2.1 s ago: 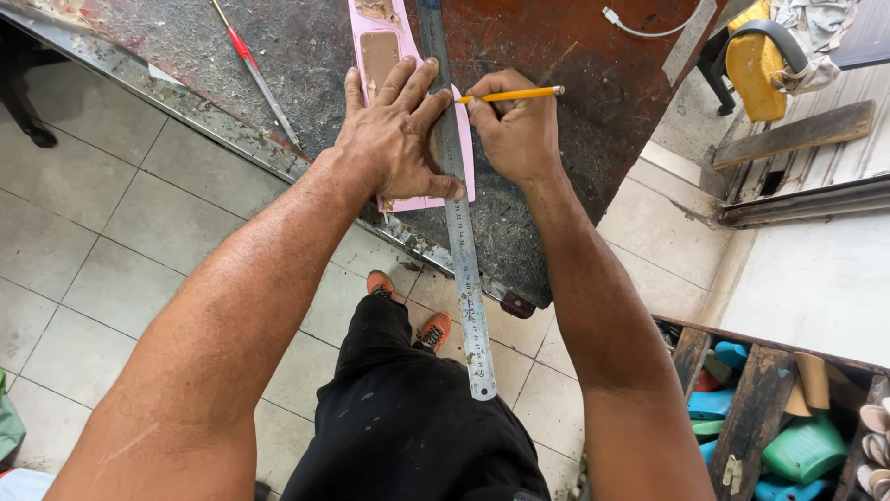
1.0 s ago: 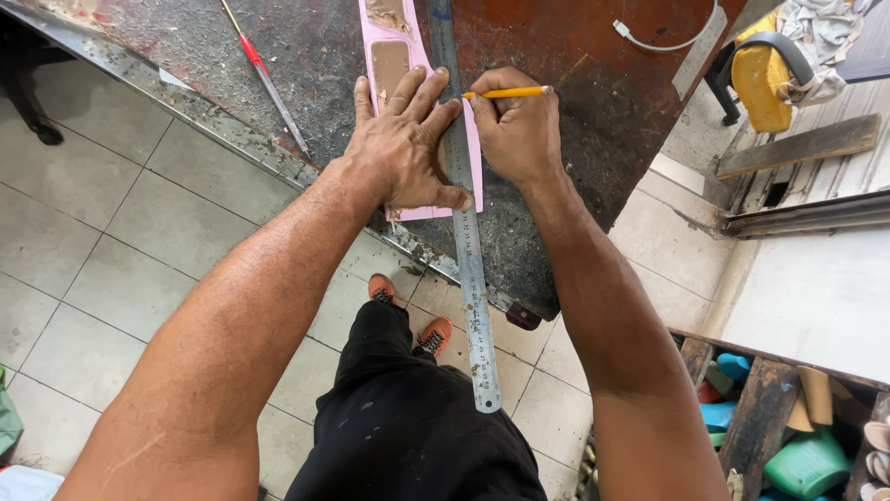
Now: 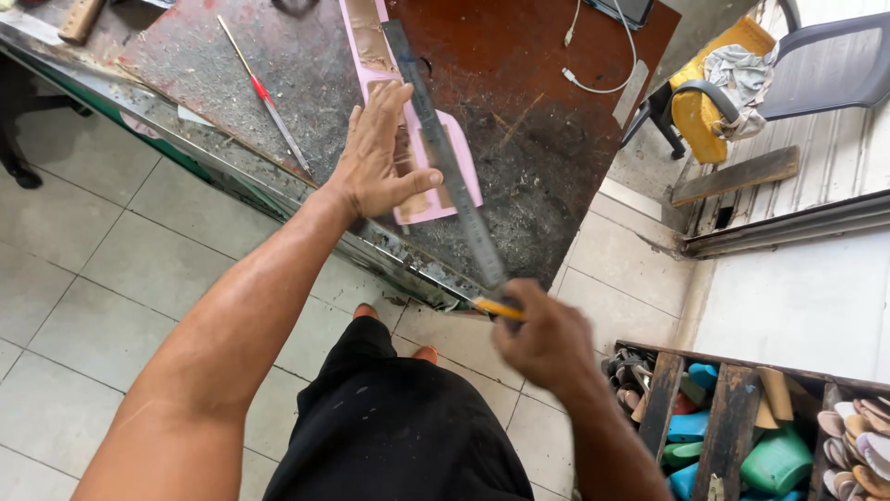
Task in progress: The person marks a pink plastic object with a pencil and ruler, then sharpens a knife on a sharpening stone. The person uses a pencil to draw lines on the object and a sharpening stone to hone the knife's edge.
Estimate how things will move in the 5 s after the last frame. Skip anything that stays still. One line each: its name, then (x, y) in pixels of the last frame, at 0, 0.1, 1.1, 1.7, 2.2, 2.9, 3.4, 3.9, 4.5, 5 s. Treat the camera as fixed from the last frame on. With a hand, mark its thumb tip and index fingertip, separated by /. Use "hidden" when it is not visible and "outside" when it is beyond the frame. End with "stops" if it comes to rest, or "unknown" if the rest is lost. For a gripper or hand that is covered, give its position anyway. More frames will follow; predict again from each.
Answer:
pink pattern piece with brown patches: (396, 95) (396, 95) (386, 77) (389, 85) (391, 93) stops
long steel ruler: (448, 167) (470, 149) (486, 111) stops
yellow pencil: (501, 309) (545, 268) (492, 170) (509, 116) (505, 117) (502, 116) (538, 146) (538, 215) (537, 213) (509, 210)
left hand: (437, 176)/(411, 86) (426, 200)/(409, 105) (281, 111)/(275, 79) (424, 211)/(439, 152) (418, 204)/(434, 147) (417, 201)/(433, 143) (418, 201)/(434, 144) (477, 193)/(483, 179) (477, 195)/(491, 190) (479, 194)/(491, 189)
right hand: (497, 328)/(503, 294) (538, 293)/(543, 264) (479, 184)/(479, 160) (472, 124)/(470, 119) (472, 123)/(478, 121) (471, 120)/(477, 120) (512, 147)/(522, 147) (509, 201)/(517, 204) (515, 200)/(518, 201) (479, 202)/(481, 205)

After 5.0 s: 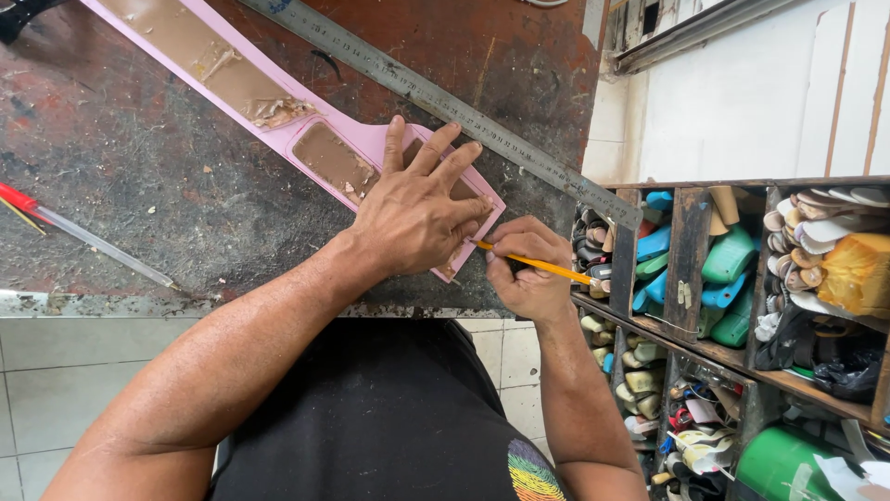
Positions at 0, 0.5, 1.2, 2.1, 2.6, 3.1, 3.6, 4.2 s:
yellow pencil: (534, 262) (558, 237) (515, 262) (483, 195) (486, 196) (222, 155) (132, 127) (132, 127)
left hand: (478, 228)/(485, 210) (474, 229)/(486, 206) (363, 234)/(359, 193) (404, 269)/(382, 220) (400, 269)/(382, 221) (345, 353)/(348, 333) outside outside
right hand: (487, 247)/(492, 252) (518, 216)/(522, 220) (487, 242)/(473, 228) (432, 203)/(433, 209) (435, 209)/(440, 216) (252, 208)/(216, 166) (117, 284)/(103, 233) (113, 242)/(84, 210)

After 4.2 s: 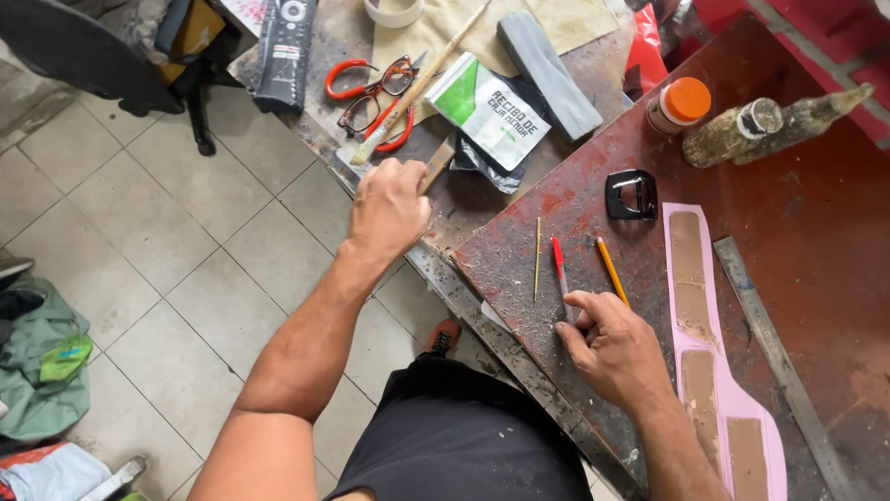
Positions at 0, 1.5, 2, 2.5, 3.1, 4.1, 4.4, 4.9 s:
pink pattern piece with brown patches: (704, 362) (704, 362) (704, 362) (704, 362) (704, 362) (704, 362) (696, 359) (668, 342)
long steel ruler: (782, 373) (782, 373) (782, 373) (790, 400) (814, 312) (871, 316) stops
wooden-handled knife: (438, 161) (707, 441) outside outside outside (887, 456) (801, 472) outside
grey sharpening stone: (549, 77) (558, 90) (495, 72) (429, 54) (648, 483) (554, 455) (571, 452) outside
left hand: (413, 192)/(418, 181) (576, 88)/(551, 41) unknown
right hand: (562, 330)/(563, 303) (683, 438)/(706, 424) outside outside outside (856, 475)/(865, 455) (763, 478)/(771, 459) outside

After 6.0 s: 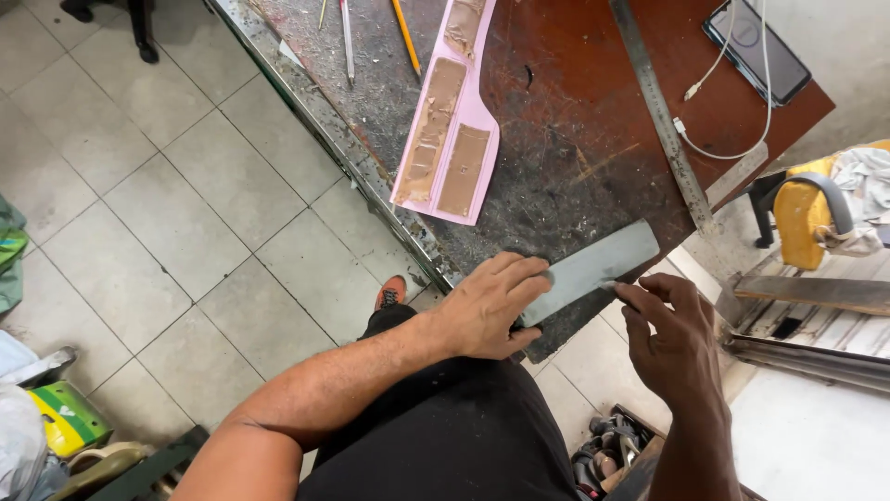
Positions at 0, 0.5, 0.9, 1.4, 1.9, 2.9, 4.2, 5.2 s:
pink pattern piece with brown patches: (452, 90) (452, 90) (452, 90) (452, 90) (452, 90) (452, 90) (452, 90) (489, 107)
wooden-handled knife: (626, 294) (611, 278) (614, 280) (614, 280) (620, 252) (617, 189) stops
thin brass pen refill: (323, 13) (323, 13) (323, 13) (323, 13) (323, 13) (323, 13) outside (231, 31)
left hand: (539, 330)/(550, 282) (528, 331)/(538, 281) (523, 327)/(539, 275) (523, 322)/(539, 275) (523, 326)/(540, 277) (327, 102)/(335, 84) outside outside
right hand: (632, 309)/(620, 286) (612, 295)/(597, 274) (611, 298)/(598, 273) (614, 301)/(599, 273) (622, 271)/(607, 243) (538, 195)/(547, 160) outside (250, 7)/(250, 1)

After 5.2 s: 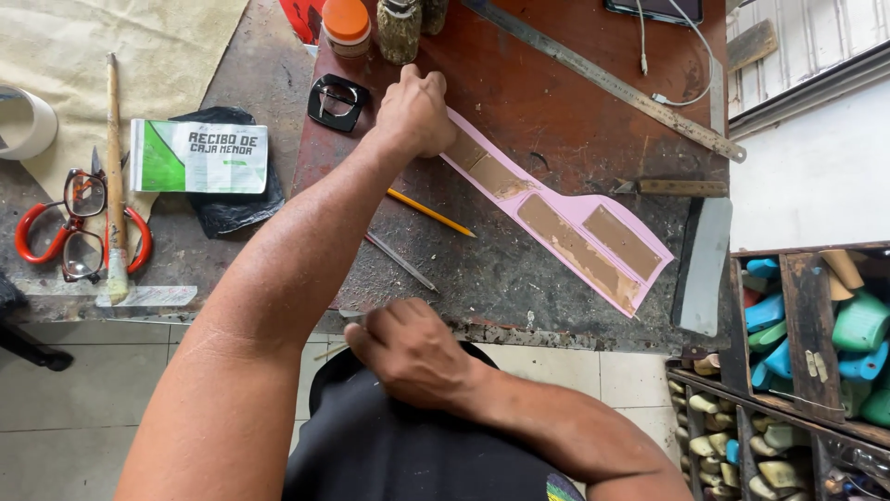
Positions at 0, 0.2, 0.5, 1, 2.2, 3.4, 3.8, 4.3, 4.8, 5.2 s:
thin brass pen refill: (331, 351) (441, 307) (587, 250) (487, 156) (467, 156) stops
left hand: (437, 123)/(437, 94) (446, 129)/(433, 106) (423, 161)/(423, 149) (409, 223)/(400, 178) (400, 220)/(405, 166) stops
right hand: (366, 334)/(358, 329) (467, 291)/(460, 287) (549, 256)/(560, 256) (447, 150)/(452, 145) (434, 147)/(441, 145) (434, 148)/(439, 147) (434, 147)/(439, 147) (435, 146)/(441, 146) stops

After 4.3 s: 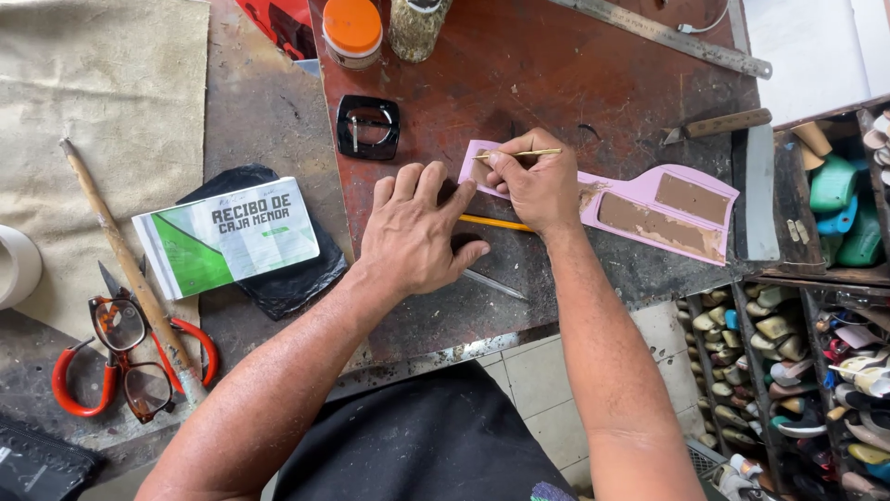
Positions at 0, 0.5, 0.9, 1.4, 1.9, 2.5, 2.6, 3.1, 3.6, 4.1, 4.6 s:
thin brass pen refill: (519, 153) (518, 151) (517, 150) (517, 150) (516, 152) (515, 154) (515, 154) (517, 157) (512, 158) (534, 164) (497, 168)
right hand: (489, 152)/(494, 150) (489, 150)/(495, 148) (490, 149)/(497, 145) (493, 147)/(498, 143) (492, 146)/(497, 144) (490, 149)/(494, 146) (491, 148)/(494, 144) (495, 147)/(501, 143) (493, 150)/(498, 147) (512, 157)/(514, 150) (497, 177)/(498, 177)

